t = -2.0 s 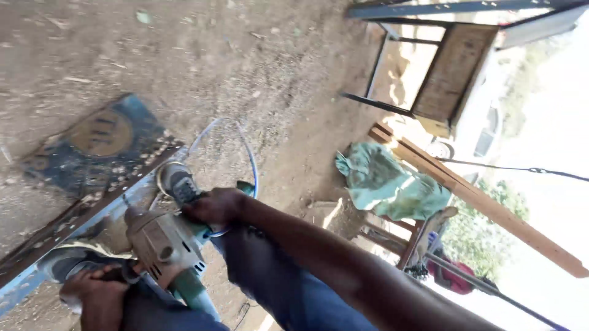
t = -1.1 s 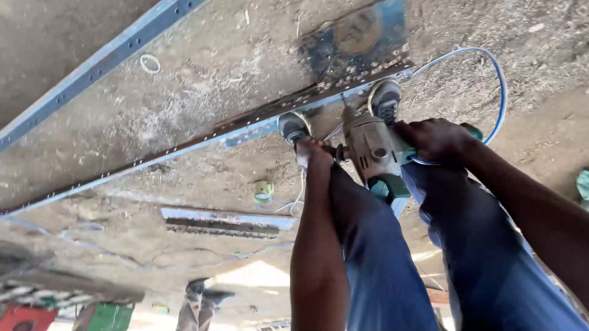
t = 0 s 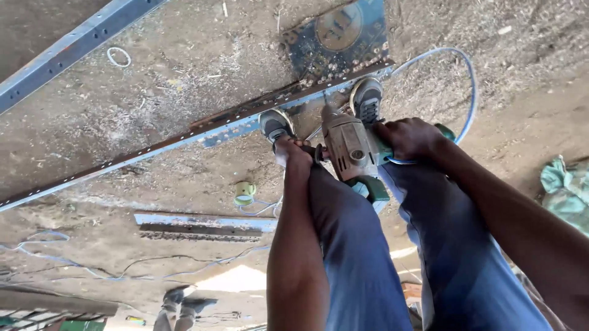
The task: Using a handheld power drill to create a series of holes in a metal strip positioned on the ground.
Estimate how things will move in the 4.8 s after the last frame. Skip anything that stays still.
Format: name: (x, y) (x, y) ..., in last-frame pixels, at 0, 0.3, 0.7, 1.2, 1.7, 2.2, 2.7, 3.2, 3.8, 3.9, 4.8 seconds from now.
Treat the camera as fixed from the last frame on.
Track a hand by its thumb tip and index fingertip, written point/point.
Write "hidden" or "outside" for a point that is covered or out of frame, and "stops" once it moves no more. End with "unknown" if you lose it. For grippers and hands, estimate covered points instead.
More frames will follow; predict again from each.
left hand: (289, 143)/(294, 146) (292, 141)/(294, 144) (292, 140)/(295, 145) (292, 141)/(297, 142) (290, 139)/(294, 144) (285, 154)/(292, 140) (287, 150)/(294, 143) (286, 167)/(294, 139) (286, 140)/(292, 144) (287, 140)/(293, 143) (289, 147)/(293, 140)

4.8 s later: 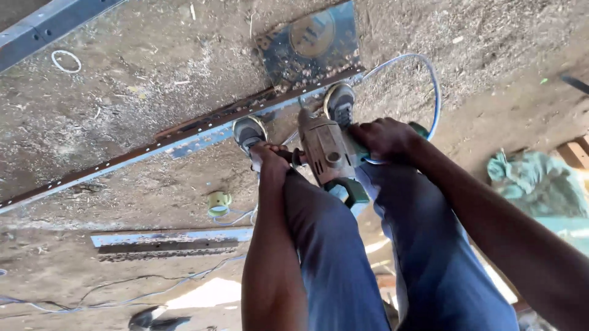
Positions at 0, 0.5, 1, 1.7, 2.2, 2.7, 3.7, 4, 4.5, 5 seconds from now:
left hand: (269, 156)/(274, 149) (265, 153)/(273, 148) (269, 152)/(274, 151) (263, 147)/(268, 153) (252, 142)/(257, 145) (261, 149)/(265, 155) (267, 148)/(270, 152) (265, 152)/(269, 150) (266, 153)/(271, 147) (268, 145)/(276, 148)
right hand: (367, 155)/(358, 136) (370, 156)/(359, 133) (367, 155)/(358, 133) (368, 157)/(354, 136) (358, 160)/(345, 137) (361, 160)/(351, 139) (369, 158)/(352, 138) (370, 155)/(355, 137) (370, 157)/(353, 136) (371, 157)/(358, 136)

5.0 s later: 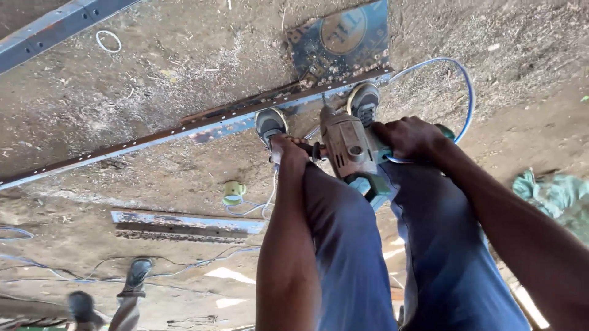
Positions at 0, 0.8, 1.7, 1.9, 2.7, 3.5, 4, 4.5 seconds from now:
grey and green corded power drill: (348, 147) (352, 151) (348, 149) (345, 151) (360, 179) (382, 198) (341, 224) (264, 241)
left hand: (286, 137)/(294, 140) (282, 152)/(292, 135) (286, 139)/(290, 143) (285, 137)/(289, 145) (294, 148)/(295, 158) (310, 193)/(311, 198) (284, 228)/(289, 236) (232, 252)/(237, 252)
right hand: (391, 152)/(379, 131) (392, 159)/(374, 131) (393, 158)/(375, 133) (388, 156)/(374, 131) (403, 182)/(385, 156) (425, 194)/(397, 170) (378, 216)/(350, 198) (280, 233)/(259, 227)

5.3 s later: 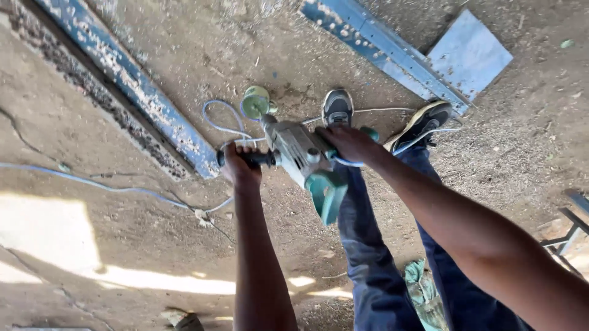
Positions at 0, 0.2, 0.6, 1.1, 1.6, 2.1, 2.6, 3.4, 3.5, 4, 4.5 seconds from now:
grey and green corded power drill: (300, 154) (339, 186) (423, 185) (444, 164) (454, 162) (454, 168) (435, 191) (468, 199) (468, 200) (501, 181) (488, 168)
long blue metal angle strip with holes: (391, 46) (391, 46) (391, 46) (344, 29) (341, 33) (301, 29) stops
left hand: (236, 142)/(236, 149) (278, 166)/(281, 176) (392, 179)/(399, 194) (444, 166)/(439, 182) (453, 161)/(447, 176) (443, 154)/(443, 164) (450, 150)/(448, 156) (473, 136)/(468, 140) (473, 134)/(467, 139) (479, 113)/(475, 125) (479, 103)/(472, 116)
right hand: (333, 151)/(317, 129) (358, 188)/(350, 160) (422, 157)/(424, 146) (422, 72)/(420, 64) (464, 109)/(464, 104) (413, 158)/(403, 152) (420, 194)/(420, 171) (457, 212)/(462, 200) (454, 207)/(457, 195) (505, 193)/(498, 185) (489, 194)/(490, 172)

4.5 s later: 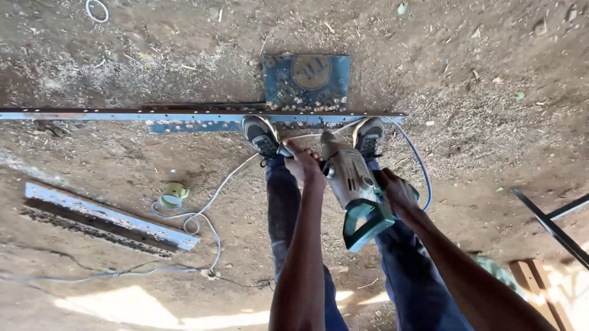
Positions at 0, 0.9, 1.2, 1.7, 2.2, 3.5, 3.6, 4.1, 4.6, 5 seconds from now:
grey and green corded power drill: (352, 181) (352, 175) (342, 177) (337, 176) (338, 173) (338, 173) (337, 172) (336, 171) (338, 172) (340, 175)
left hand: (288, 139)/(301, 146) (288, 135)/(303, 144) (275, 154)/(280, 164) (272, 157)/(283, 166) (280, 153)/(279, 162) (274, 144)/(282, 157) (275, 146)/(284, 158) (272, 145)/(281, 157) (275, 146)/(282, 158) (275, 148)/(283, 162)
right hand: (384, 197)/(373, 176) (386, 195)/(374, 178) (381, 183)/(370, 167) (380, 181)/(367, 163) (382, 174)/(366, 153) (378, 180)/(362, 152) (379, 180)/(363, 153) (380, 176)/(366, 152) (383, 179)/(366, 154) (381, 183)/(367, 157)

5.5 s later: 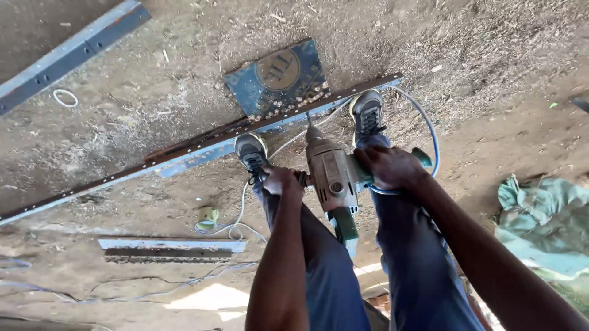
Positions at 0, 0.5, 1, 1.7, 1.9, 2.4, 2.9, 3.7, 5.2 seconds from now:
left hand: (266, 175)/(280, 181) (268, 168)/(279, 173) (271, 168)/(282, 174) (269, 164)/(277, 171) (268, 168)/(276, 172) (267, 169)/(277, 175) (264, 165)/(274, 173) (302, 167)/(299, 169) (247, 187)/(266, 186)
right hand: (380, 176)/(364, 161) (379, 170)/(359, 150) (381, 173)/(363, 150) (378, 170)/(359, 147) (380, 169)/(361, 146) (381, 173)/(361, 152) (376, 171)/(360, 154) (379, 153)/(363, 138) (372, 180)/(349, 156)

